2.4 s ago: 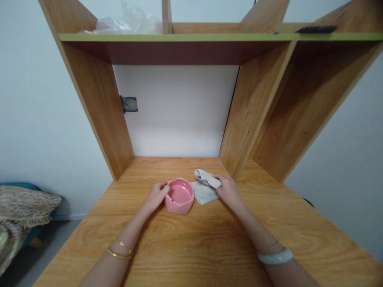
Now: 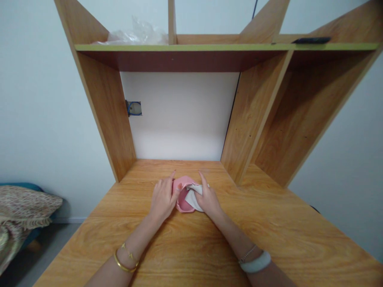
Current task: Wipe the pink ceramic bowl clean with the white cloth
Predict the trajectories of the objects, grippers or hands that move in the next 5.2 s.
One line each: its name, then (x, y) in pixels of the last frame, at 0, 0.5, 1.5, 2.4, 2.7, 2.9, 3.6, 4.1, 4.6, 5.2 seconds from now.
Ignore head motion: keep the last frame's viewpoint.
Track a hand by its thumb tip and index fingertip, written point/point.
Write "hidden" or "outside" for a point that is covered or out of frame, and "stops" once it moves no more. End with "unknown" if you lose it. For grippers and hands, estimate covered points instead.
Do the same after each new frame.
pink ceramic bowl: (186, 195) (188, 186) (187, 187) (184, 195) (185, 192) (190, 185) (183, 192) (186, 185) (184, 188) (185, 188)
left hand: (179, 185)/(175, 172) (193, 201)/(177, 175) (186, 194)/(168, 168) (182, 201)/(179, 178) (182, 192)/(172, 170) (189, 201)/(173, 172) (180, 200)/(178, 176) (183, 194)/(173, 170) (184, 199)/(177, 174) (183, 193)/(174, 172)
right hand: (196, 191)/(200, 173) (197, 185)/(203, 173) (198, 185)/(201, 173) (193, 191)/(197, 172) (196, 189)/(199, 173) (201, 184)/(205, 172) (193, 187)/(205, 172) (198, 186)/(204, 171) (193, 187)/(203, 173) (199, 188)/(203, 172)

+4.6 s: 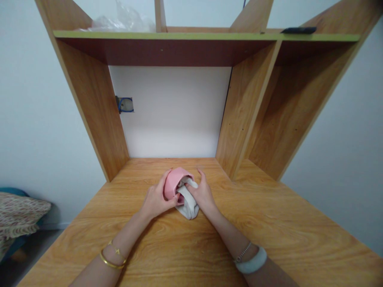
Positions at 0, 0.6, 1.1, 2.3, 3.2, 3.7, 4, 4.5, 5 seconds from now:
pink ceramic bowl: (178, 185) (179, 184) (179, 180) (165, 178) (171, 180) (184, 180) (204, 173) (217, 174) (216, 176)
white cloth: (188, 199) (190, 198) (187, 197) (185, 191) (177, 222) stops
left hand: (178, 195)/(170, 170) (177, 189)/(167, 168) (181, 191)/(173, 174) (158, 175)/(163, 180) (166, 178)/(164, 190) (178, 194)/(176, 181) (178, 200)/(179, 186) (177, 197)/(176, 185) (180, 201)/(181, 191)
right hand: (187, 183)/(197, 169) (193, 184)/(198, 168) (190, 183)/(195, 169) (193, 183)/(194, 177) (183, 182)/(185, 174) (194, 183)/(191, 173) (214, 175)/(213, 164) (227, 174)/(226, 167) (227, 172)/(230, 167)

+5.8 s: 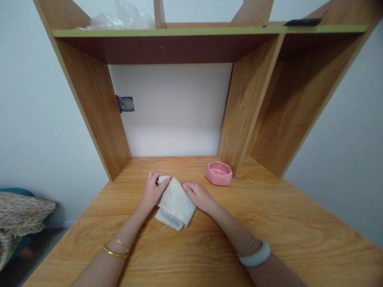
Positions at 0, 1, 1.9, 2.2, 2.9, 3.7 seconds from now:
white cloth: (175, 203) (180, 200) (184, 198) (185, 199) (182, 198) (184, 195)
left hand: (170, 179)/(166, 180) (164, 183)/(166, 185) (169, 188)/(171, 187) (172, 186)/(171, 188) (169, 181)/(165, 186) (169, 182)/(166, 185)
right hand: (182, 186)/(179, 193) (189, 186)/(187, 185) (194, 181)/(191, 182) (195, 181)/(193, 174) (184, 185)/(182, 187) (189, 178)/(188, 183)

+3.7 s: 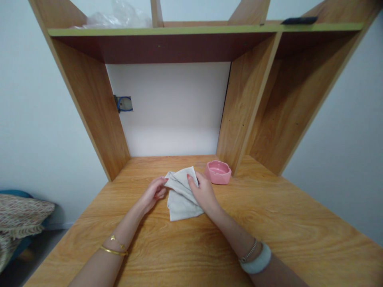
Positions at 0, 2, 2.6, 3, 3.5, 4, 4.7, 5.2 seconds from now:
white cloth: (184, 195) (181, 204) (193, 198) (189, 191) (176, 187) (181, 188) (183, 188) (183, 191)
left hand: (169, 181)/(166, 185) (171, 179)/(173, 190) (176, 199)/(174, 195) (167, 195)/(167, 193) (149, 184)/(147, 187) (166, 202)/(165, 193) (160, 210)/(164, 206) (165, 194)/(171, 192)
right hand: (189, 177)/(187, 182) (172, 200)/(174, 189) (203, 172)/(205, 168) (209, 169)/(212, 167) (206, 175)/(208, 170) (210, 175)/(208, 165) (213, 175)/(209, 166) (212, 172)/(210, 164)

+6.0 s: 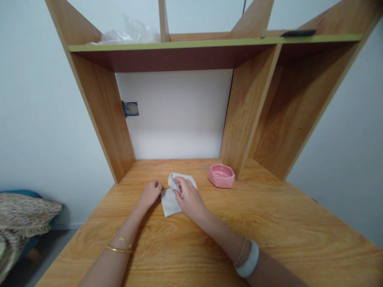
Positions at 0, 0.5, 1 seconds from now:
right hand: (178, 192)/(172, 182) (171, 193)/(169, 189) (193, 195)/(192, 186)

